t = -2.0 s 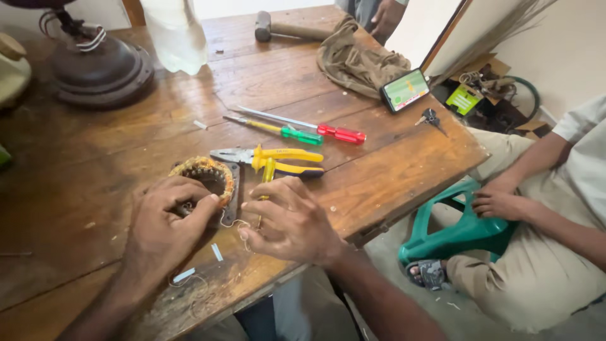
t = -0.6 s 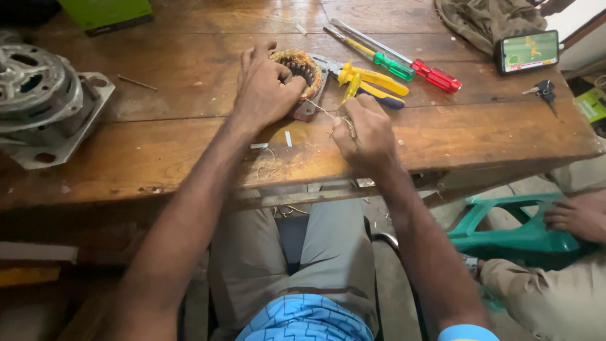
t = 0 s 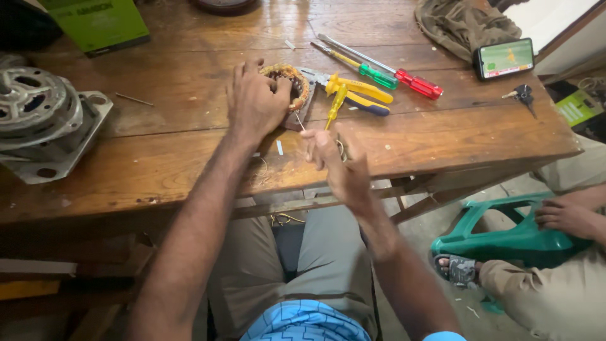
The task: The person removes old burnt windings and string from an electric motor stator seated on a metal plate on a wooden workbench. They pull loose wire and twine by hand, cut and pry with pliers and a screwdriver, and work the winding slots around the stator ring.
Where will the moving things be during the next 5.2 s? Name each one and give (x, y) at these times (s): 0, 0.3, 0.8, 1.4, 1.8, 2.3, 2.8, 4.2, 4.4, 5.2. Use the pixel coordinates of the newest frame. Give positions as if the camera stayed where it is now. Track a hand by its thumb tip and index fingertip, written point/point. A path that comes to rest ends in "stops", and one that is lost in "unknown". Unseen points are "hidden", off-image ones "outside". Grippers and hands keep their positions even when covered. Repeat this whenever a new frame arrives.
motor stator with copper windings: (287, 93) (291, 102) (285, 100) (284, 105) (281, 98) (275, 91) (285, 103) (305, 109) stops
long strand of pale twine: (317, 139) (314, 161) (302, 185) (317, 137) (305, 129) (311, 124) (316, 129) (311, 129) stops
left hand: (287, 81)/(278, 92) (286, 78)/(277, 90) (284, 76)/(274, 82) (284, 80)/(286, 93) (283, 80)/(285, 87) (289, 99)/(288, 99) (285, 98)/(284, 101) (294, 118)/(286, 110) (294, 121)/(284, 113) (296, 91)/(290, 106)
right hand: (322, 136)/(313, 145) (319, 168)/(311, 172) (306, 190)/(296, 197) (316, 145)/(328, 132) (291, 124)/(297, 122) (294, 114)/(298, 112) (299, 118)/(304, 114) (322, 116)/(323, 110) (326, 115)/(327, 109) (326, 113)/(329, 108)

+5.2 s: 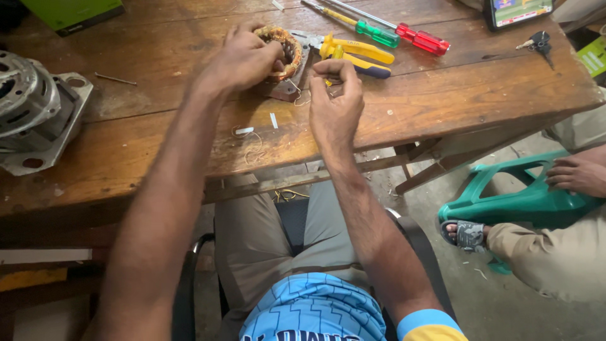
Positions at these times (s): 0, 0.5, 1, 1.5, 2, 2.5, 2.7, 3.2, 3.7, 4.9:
motor stator with copper windings: (279, 59) (285, 62) (297, 52) (297, 52) (297, 52) (297, 52) (297, 52) (289, 74) (274, 89) (271, 92)
long strand of pale twine: (302, 95) (303, 94) (314, 84) (306, 84) (305, 83) (308, 70) (316, 71) (340, 85) (374, 119) (397, 182)
left hand: (284, 53)/(280, 71) (292, 63)/(283, 71) (293, 73)/(287, 56) (284, 52)/(283, 42) (305, 29)/(288, 34) (361, 22)/(346, 26) (332, 19)/(327, 3) (302, 104)/(298, 46) (304, 106)/(299, 47) (306, 117)/(298, 38)
right hand: (317, 75)/(320, 70) (320, 80)/(322, 72) (321, 78)/(321, 71) (314, 81)/(314, 73) (309, 85)/(311, 73) (283, 82)/(296, 65) (331, 71)/(327, 72) (382, 74)/(363, 78) (395, 146)/(380, 136) (445, 178)/(412, 173)

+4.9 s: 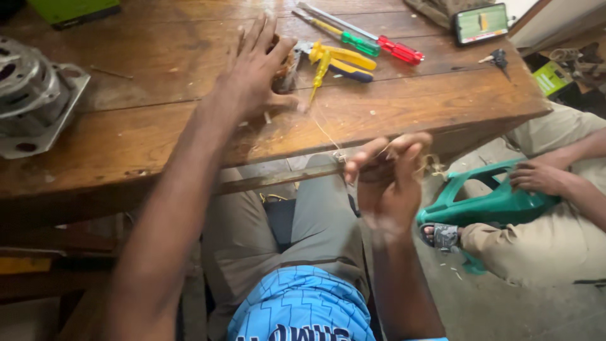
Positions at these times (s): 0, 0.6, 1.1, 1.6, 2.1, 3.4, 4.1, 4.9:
motor stator with copper windings: (283, 66) (279, 69) (271, 66) (253, 46) outside outside outside outside
long strand of pale twine: (383, 153) (357, 210) (352, 218) (266, 115) (278, 42) (262, 24) (263, 22) (260, 18)
yellow-handled pliers: (330, 58) (330, 58) (330, 58) (330, 58) (320, 42) (330, 71) (326, 92) (314, 90)
left hand: (299, 109)/(294, 38) (302, 82)/(293, 49) (304, 80)/(294, 41) (277, 58)/(277, 58) (277, 7)/(279, 21) outside/(269, 7) outside/(267, 2) outside/(261, 2)
right hand: (423, 147)/(396, 145) (361, 194)/(353, 197) (353, 202)/(345, 202) (320, 135)/(316, 126) (318, 56)/(330, 44) (330, 84)/(335, 66) (320, 103)/(329, 119) (325, 98)/(315, 110)

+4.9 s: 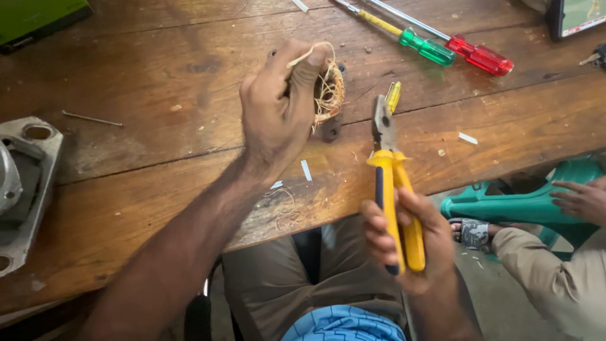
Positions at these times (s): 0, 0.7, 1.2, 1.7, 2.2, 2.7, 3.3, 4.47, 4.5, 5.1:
motor stator with copper windings: (320, 95) (319, 97) (316, 92) (314, 88) (302, 85) (315, 97) (310, 95) (305, 86) (305, 85) (300, 88)
long strand of pale twine: (325, 87) (328, 102) (328, 102) (325, 103) (323, 94) (328, 82) (332, 111) (348, 94) stops
yellow-handled pliers: (389, 169) (381, 169) (379, 168) (371, 165) (363, 152) (397, 151) (377, 150) (349, 161) (351, 161) (362, 170)
left hand: (320, 52)/(325, 56) (329, 66)/(331, 79) (324, 67)/(329, 76) (323, 65)/(329, 74) (316, 59)/(326, 73) (320, 58)/(323, 59) (341, 83)/(335, 80) (308, 56)/(306, 48) (309, 57)/(306, 48) (308, 63)/(303, 50)
right hand: (412, 191)/(401, 216) (372, 207)/(385, 178) (365, 208)/(377, 179) (360, 201)/(369, 181) (384, 171)/(366, 179) (387, 196)/(391, 162) (365, 179)/(382, 166) (372, 168)/(365, 183) (374, 168)/(367, 183) (381, 220)/(341, 192)

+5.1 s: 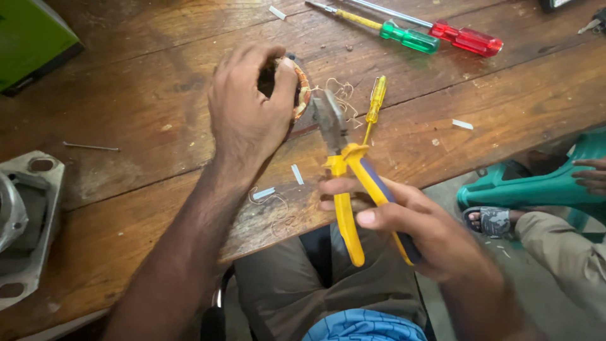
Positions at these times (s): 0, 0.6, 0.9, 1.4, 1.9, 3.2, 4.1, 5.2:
motor stator with copper windings: (281, 90) (276, 90) (275, 91) (277, 89) (276, 88) (288, 94) (292, 98) (298, 92)
long strand of pale twine: (339, 98) (339, 98) (339, 98) (339, 98) (339, 98) (418, 62) (447, 71) (447, 71)
yellow-handled pliers: (349, 166) (349, 153) (350, 151) (362, 137) (356, 148) (459, 87) (425, 77) (441, 90)
small yellow screwdriver: (374, 109) (374, 109) (374, 109) (374, 109) (374, 109) (374, 109) (374, 109) (392, 69)
left hand: (285, 65)/(279, 53) (284, 67)/(276, 54) (284, 66)/(275, 52) (282, 65)/(273, 51) (284, 63)/(275, 50) (294, 62)/(294, 52) (312, 57)/(307, 59) (313, 53)/(311, 53)
right hand: (371, 214)/(332, 189) (350, 201)/(329, 181) (350, 202)/(345, 193) (369, 182)/(363, 166) (364, 191)/(339, 174) (469, 116)/(435, 86) (387, 107)/(390, 86) (363, 79)/(430, 23)

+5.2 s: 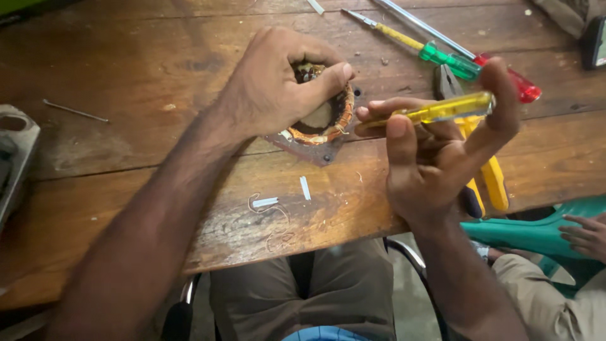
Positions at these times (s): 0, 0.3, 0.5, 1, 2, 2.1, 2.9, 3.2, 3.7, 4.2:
motor stator with copper windings: (317, 112) (316, 113) (316, 112) (316, 114) (315, 117) (315, 117) (315, 117) (312, 117) (309, 117) (304, 120)
small yellow screwdriver: (431, 113) (430, 113) (431, 112) (426, 114) (427, 131) (427, 132) (399, 101) (380, 100) (373, 82) (296, 101)
left hand: (346, 74)/(341, 71) (345, 75)/(340, 72) (347, 75)/(342, 70) (344, 77)/(337, 73) (346, 77)/(341, 74) (345, 78)/(339, 77) (344, 78)/(339, 76) (343, 76)/(339, 77) (340, 74)/(331, 83) (279, 15)/(307, 26)
right hand: (396, 116)/(492, 78) (398, 114)/(494, 70) (399, 120)/(483, 82) (396, 111)/(479, 74) (390, 123)/(476, 106) (389, 123)/(469, 106) (408, 87)/(424, 51) (409, 77)/(399, 50) (381, 85)/(403, 18) (301, 84)/(294, 66)

